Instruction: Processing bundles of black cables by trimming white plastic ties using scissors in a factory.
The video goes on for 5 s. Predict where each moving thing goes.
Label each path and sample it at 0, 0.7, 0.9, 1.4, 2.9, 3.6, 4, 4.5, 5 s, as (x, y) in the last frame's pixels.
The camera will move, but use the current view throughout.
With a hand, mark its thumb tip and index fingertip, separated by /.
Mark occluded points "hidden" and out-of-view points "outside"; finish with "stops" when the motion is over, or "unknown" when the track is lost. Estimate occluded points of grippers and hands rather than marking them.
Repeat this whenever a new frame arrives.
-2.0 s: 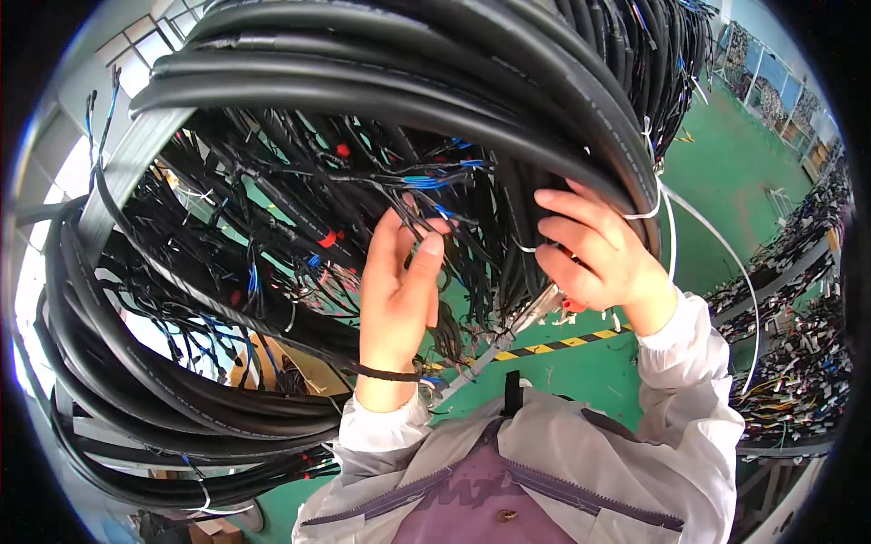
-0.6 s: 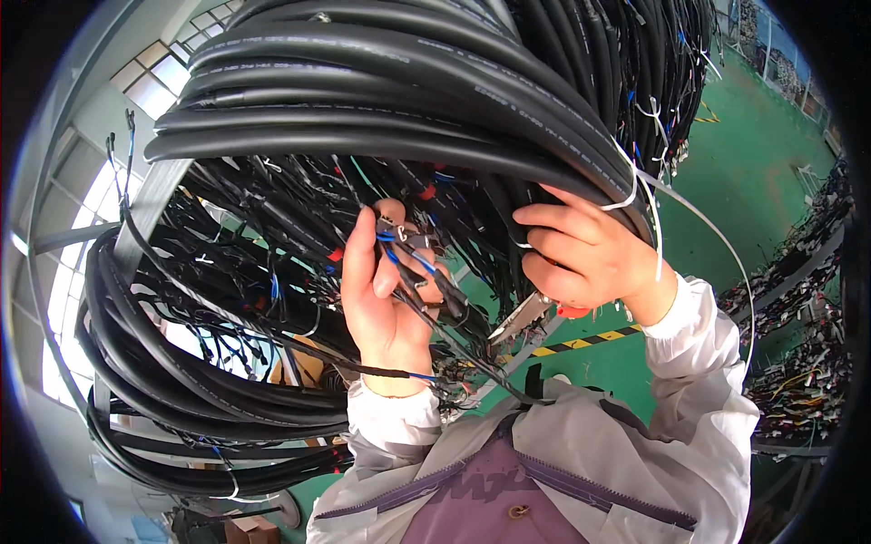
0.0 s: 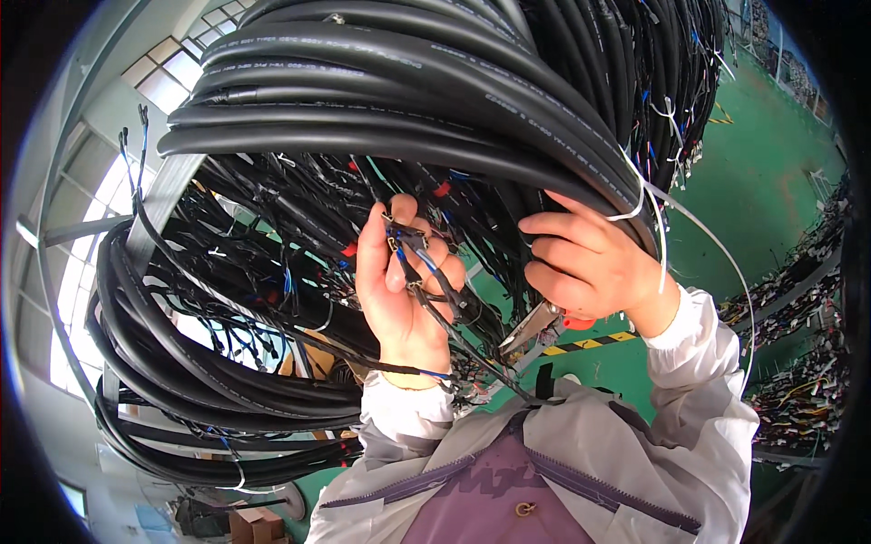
red-handled scissors: (554, 316) (558, 325) (564, 322) (518, 345) (538, 276) (503, 364) (505, 405) (443, 432) (447, 425)
bunch of thin black and blue wires: (412, 261) (428, 250) (437, 237) (470, 195) (374, 288) (357, 349) (363, 368) stops
left hand: (370, 221)/(386, 225) (377, 203)/(404, 201) (383, 201)/(413, 189) (551, 270)/(542, 248) (384, 288)/(370, 251) (349, 308)/(372, 328) (343, 308)/(354, 337) (348, 307)/(357, 337) (345, 313)/(362, 337)
right hand: (542, 285)/(545, 272) (540, 292)/(534, 280) (543, 293)/(534, 277) (492, 336)/(450, 300) (520, 252)/(504, 243) (505, 360)/(478, 334) (482, 395)/(455, 369) (401, 428)/(385, 386) (414, 426)/(414, 425)

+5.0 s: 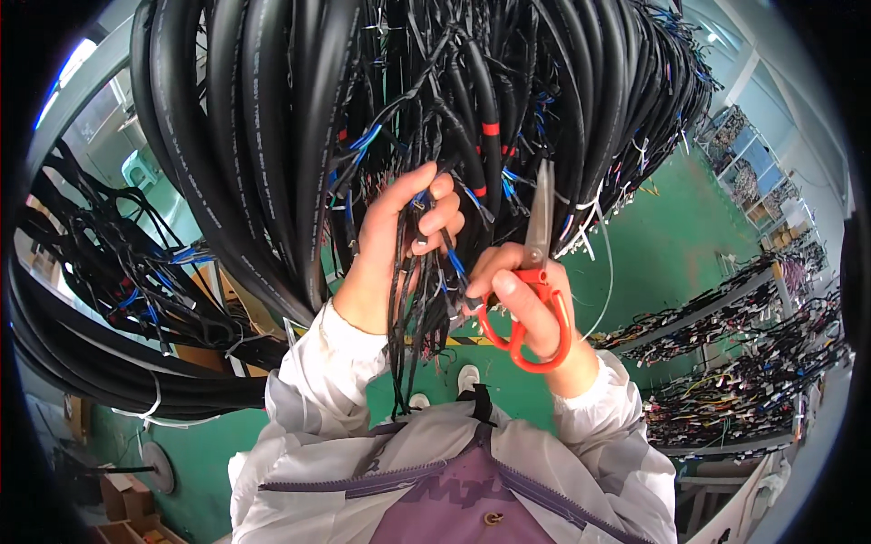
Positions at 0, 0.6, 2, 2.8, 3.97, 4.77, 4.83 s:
red-handled scissors: (532, 279) (548, 205) (481, 221) (460, 236) (456, 232) stops
bunch of thin black and blue wires: (419, 231) (426, 215) (413, 212) (406, 217) stops
left hand: (430, 162)/(435, 192) (433, 182)/(440, 195) (409, 190)/(409, 234) (388, 196)/(407, 231) (382, 192)/(408, 235) stops
right hand: (493, 283)/(476, 292) (508, 217)/(507, 165) (468, 232)/(479, 192) (458, 246)/(466, 204) (464, 241)/(459, 201) stops

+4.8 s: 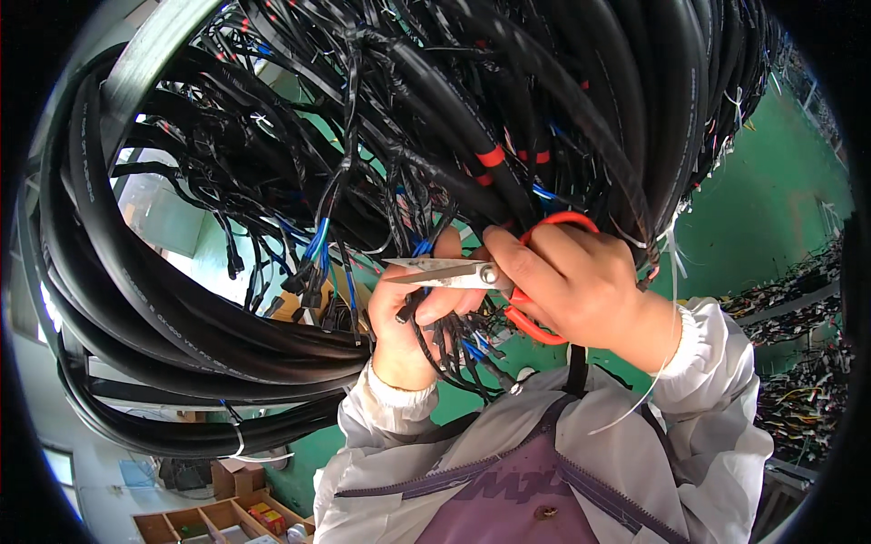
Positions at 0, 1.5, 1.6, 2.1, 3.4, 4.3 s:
red-handled scissors: (498, 277) (498, 250) (497, 247) (515, 258) (509, 272) (514, 271)
bunch of thin black and blue wires: (427, 283) (450, 267) (447, 266) stops
left hand: (392, 258)/(439, 300) (447, 249)/(450, 210) (432, 236)/(454, 210) (433, 238)/(457, 214) (425, 249)/(447, 260) (429, 238)/(444, 269)
right hand: (516, 275)/(498, 236) (481, 262)/(492, 222) (476, 261)/(485, 223) (514, 271)/(514, 240) (516, 286)/(510, 246) (519, 278)/(519, 243)

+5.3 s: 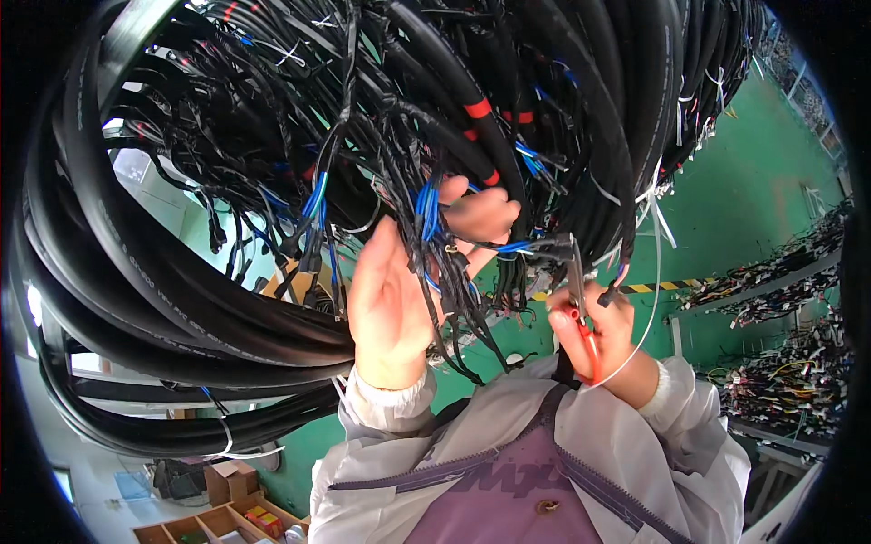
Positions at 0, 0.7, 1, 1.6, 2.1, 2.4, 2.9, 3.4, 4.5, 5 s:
red-handled scissors: (578, 313) (543, 325) (528, 350) (547, 342) (546, 322) (569, 353) (540, 266) (544, 274) (544, 302) (585, 293)
left hand: (372, 218)/(458, 182) (382, 218)/(453, 182) (377, 212)/(444, 179) (383, 212)/(443, 179) (389, 219)/(447, 186) (404, 244)/(457, 200) (464, 280)/(468, 212) (469, 272)/(462, 233) (439, 287)/(457, 225) (444, 295)/(457, 219)
right hand: (553, 314)/(557, 302) (538, 326)/(538, 295) (511, 357)/(512, 320) (496, 369)/(501, 328) (505, 347)/(500, 305) (527, 341)/(540, 308) (496, 271)/(504, 254) (498, 287)/(505, 274) (540, 294)/(548, 278) (578, 288)/(560, 254)

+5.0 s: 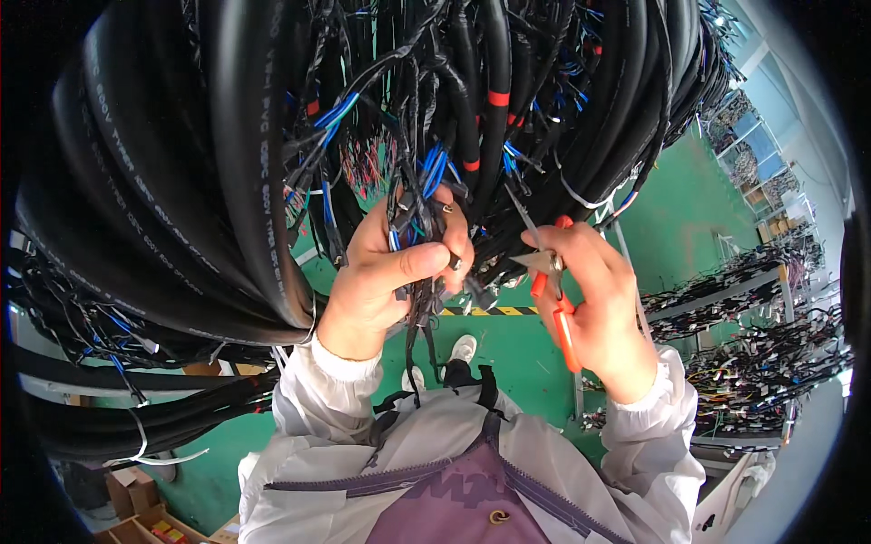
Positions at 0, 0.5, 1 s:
red-handled scissors: (553, 276) (542, 266) (498, 274)
bunch of thin black and blue wires: (426, 228) (411, 222) (408, 222)
left hand: (434, 261)/(447, 192) (414, 260)/(441, 189) (407, 250)/(440, 187)
right hand: (541, 275)/(537, 239) (523, 267)/(521, 231) (505, 277)/(500, 238)

